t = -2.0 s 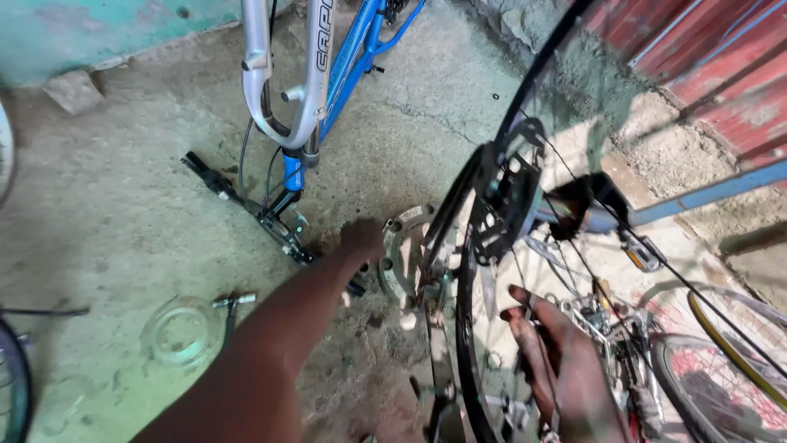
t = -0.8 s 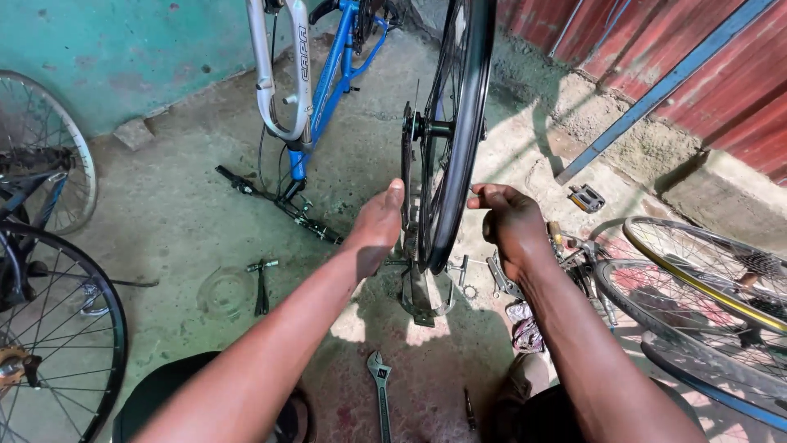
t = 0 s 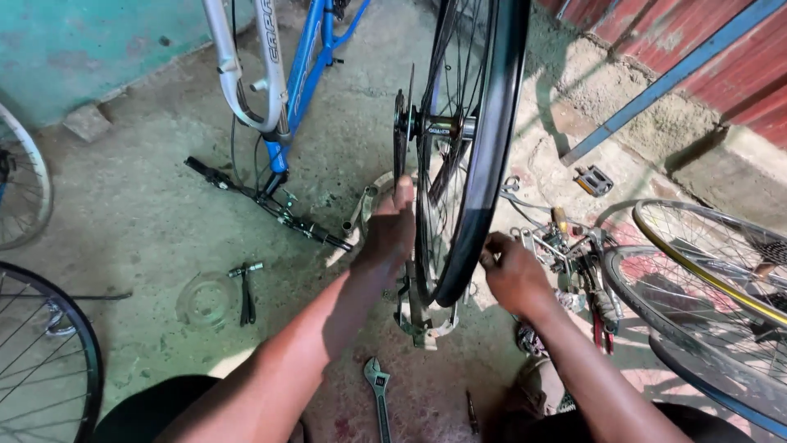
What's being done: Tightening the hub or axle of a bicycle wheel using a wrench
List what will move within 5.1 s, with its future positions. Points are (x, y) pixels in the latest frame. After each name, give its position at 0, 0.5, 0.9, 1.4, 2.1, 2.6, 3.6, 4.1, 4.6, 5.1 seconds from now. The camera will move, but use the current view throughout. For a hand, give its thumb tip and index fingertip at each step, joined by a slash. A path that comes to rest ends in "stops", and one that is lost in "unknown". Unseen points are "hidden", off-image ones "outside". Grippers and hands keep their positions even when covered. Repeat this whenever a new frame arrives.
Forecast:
left hand: (410, 172)/(410, 198) (398, 166)/(432, 212) (378, 149)/(414, 179) (370, 175)/(393, 199) (405, 204)/(416, 226) (402, 192)/(411, 201) (399, 194)/(422, 212) (416, 206)/(424, 227) (360, 120)/(426, 144) (397, 174)/(410, 186)
right hand: (481, 254)/(483, 249) (474, 272)/(487, 251) (485, 255)/(490, 250) (478, 261)/(483, 261) (477, 304)/(475, 271) (474, 293)/(476, 261) (479, 269)/(472, 280) (488, 251)/(475, 257) (491, 242)/(478, 249) (487, 248)/(473, 245)

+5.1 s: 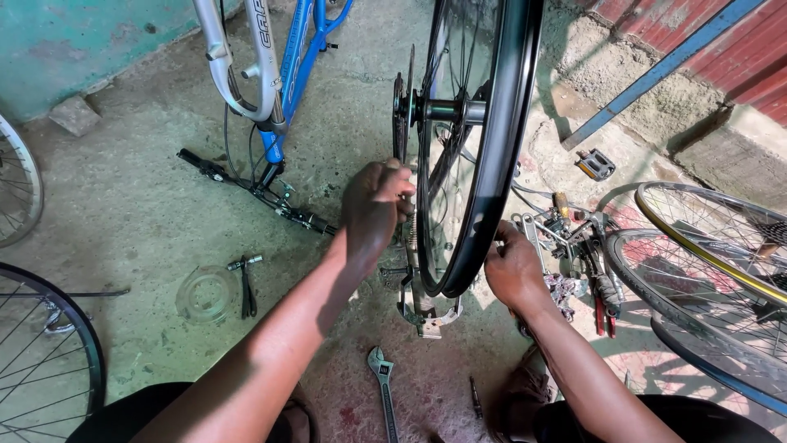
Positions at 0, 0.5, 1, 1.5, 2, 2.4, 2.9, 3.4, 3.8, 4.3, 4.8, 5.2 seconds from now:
left hand: (397, 162)/(410, 175) (408, 196)/(411, 217) (413, 199)/(413, 214) (423, 199)/(439, 231) (393, 174)/(414, 187) (444, 182)/(430, 198) (410, 215)/(406, 215) (414, 187)/(430, 216) (438, 204)/(427, 218) (425, 215)/(406, 217) (416, 198)/(420, 215) (419, 204)/(412, 214)
right hand: (491, 237)/(476, 235) (484, 286)/(490, 283) (464, 298)/(470, 287) (481, 311)/(476, 278) (466, 315)/(480, 294) (459, 316)/(475, 302) (459, 316)/(475, 298) (458, 319)/(473, 303) stops

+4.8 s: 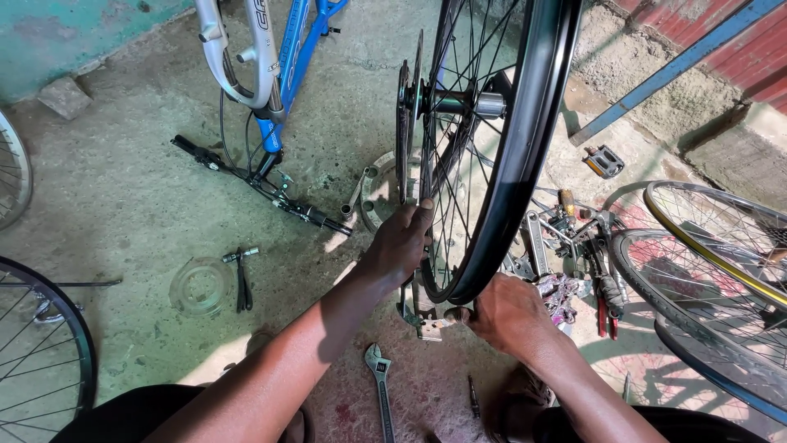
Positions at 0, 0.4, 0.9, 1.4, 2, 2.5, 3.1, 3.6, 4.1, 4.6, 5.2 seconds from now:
small round metal spoke wrench: hidden hidden hidden hidden (460, 259) (455, 271) (454, 283) (457, 278) (451, 276) (453, 278) (456, 272)
left hand: (425, 199)/(427, 215) (429, 205)/(419, 214) (454, 201)/(441, 227) (439, 215)/(433, 236) (426, 208)/(440, 234) (440, 238)/(438, 256) (444, 237)/(427, 271) (447, 236)/(435, 262) (447, 239)/(434, 257) stops
right hand: (458, 322)/(479, 306) (460, 327)/(480, 306) (457, 318)/(481, 308) (459, 295)/(460, 284) (479, 244)/(460, 244) (472, 277)/(459, 255) (463, 272)/(447, 253) (468, 274)/(451, 262) (464, 258)/(453, 267) (456, 265)/(452, 265) (458, 276)/(449, 258)

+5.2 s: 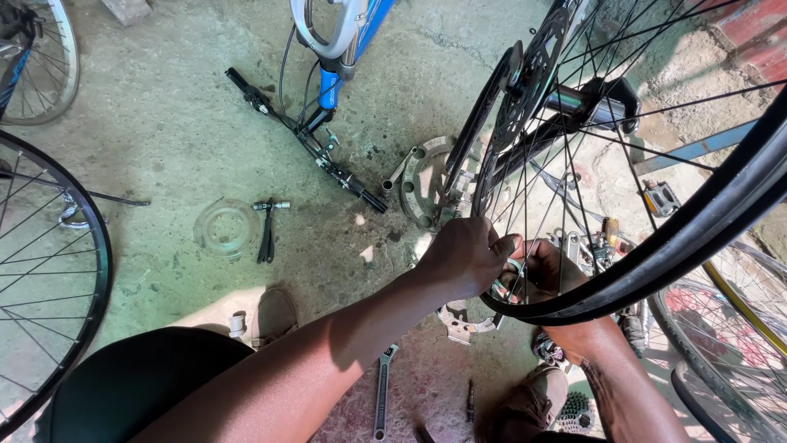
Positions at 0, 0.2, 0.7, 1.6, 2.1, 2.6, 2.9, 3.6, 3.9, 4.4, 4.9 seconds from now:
left hand: (514, 240)/(485, 256) (513, 240)/(485, 254) (515, 241)/(489, 257) (514, 239)/(490, 258) (515, 238)/(492, 261) (510, 248)/(504, 263) (503, 256)/(491, 259) (507, 271)/(489, 261) (499, 253)/(494, 257) (509, 232)/(485, 216) (517, 212)/(501, 236)
right hand: (512, 281)/(506, 261) (525, 276)/(505, 262) (520, 261)/(512, 270) (514, 272)/(514, 262) (507, 268)/(504, 259) (505, 274)/(506, 259) (502, 288)/(505, 260) (513, 286)/(507, 263) (506, 283)/(511, 259) (524, 268)/(515, 256) (521, 273)/(520, 253)

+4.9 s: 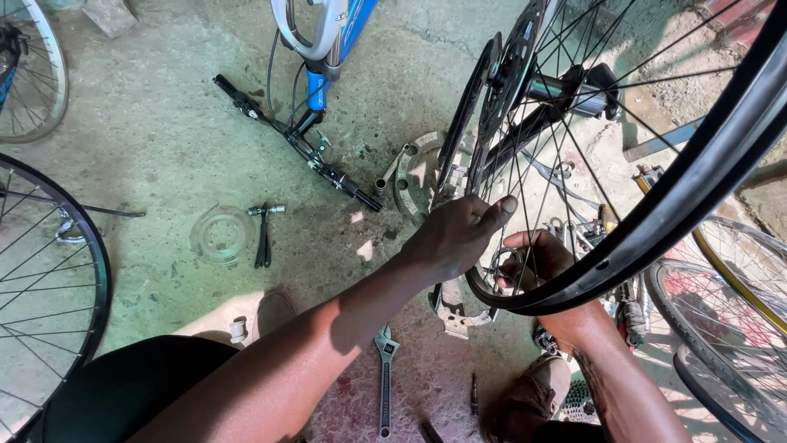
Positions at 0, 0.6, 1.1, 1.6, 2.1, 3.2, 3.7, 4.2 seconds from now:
black bicycle wheel with disc rotor: (558, 91) (561, 90) (585, 87) (567, 88) (572, 89) (565, 86) (564, 89) (575, 88)
small round metal spoke wrench: (505, 262) (546, 264) (587, 266) hidden hidden hidden hidden hidden
left hand: (503, 205)/(490, 229) (507, 197)/(485, 224) (432, 79)/(468, 123) (479, 156)/(477, 177) (484, 164)/(483, 182) (481, 171)/(477, 190) (484, 174)/(473, 195) (482, 156)/(497, 196)
right hand: (512, 265)/(510, 245) (593, 229)/(584, 217) (591, 228)/(577, 233) (532, 293)/(541, 280) (543, 270)/(546, 252) (534, 246)/(531, 249) (537, 252)/(540, 266) (541, 252)/(538, 266)

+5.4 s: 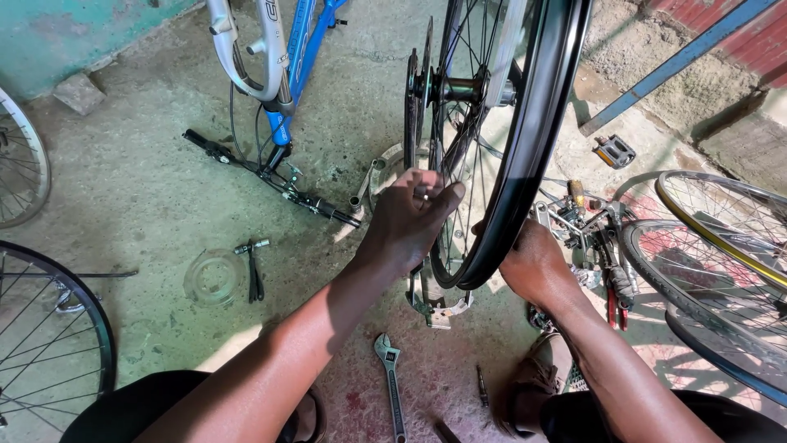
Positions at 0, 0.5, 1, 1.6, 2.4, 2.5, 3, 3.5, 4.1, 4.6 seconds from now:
left hand: (463, 186)/(442, 189) (430, 196)/(434, 203) (429, 186)/(441, 205) (442, 194)/(435, 207) (452, 190)/(448, 220) (452, 194)/(449, 220) (447, 225)/(450, 227) (449, 228)/(452, 230) stops
right hand: (493, 243)/(491, 251) (495, 244)/(490, 247) (497, 245)/(490, 245) (499, 247)/(489, 241) (485, 259)/(473, 246) (480, 259)/(470, 245) (474, 258)/(462, 240) (470, 254)/(459, 230) (468, 249)/(466, 234) (464, 242)/(456, 233)

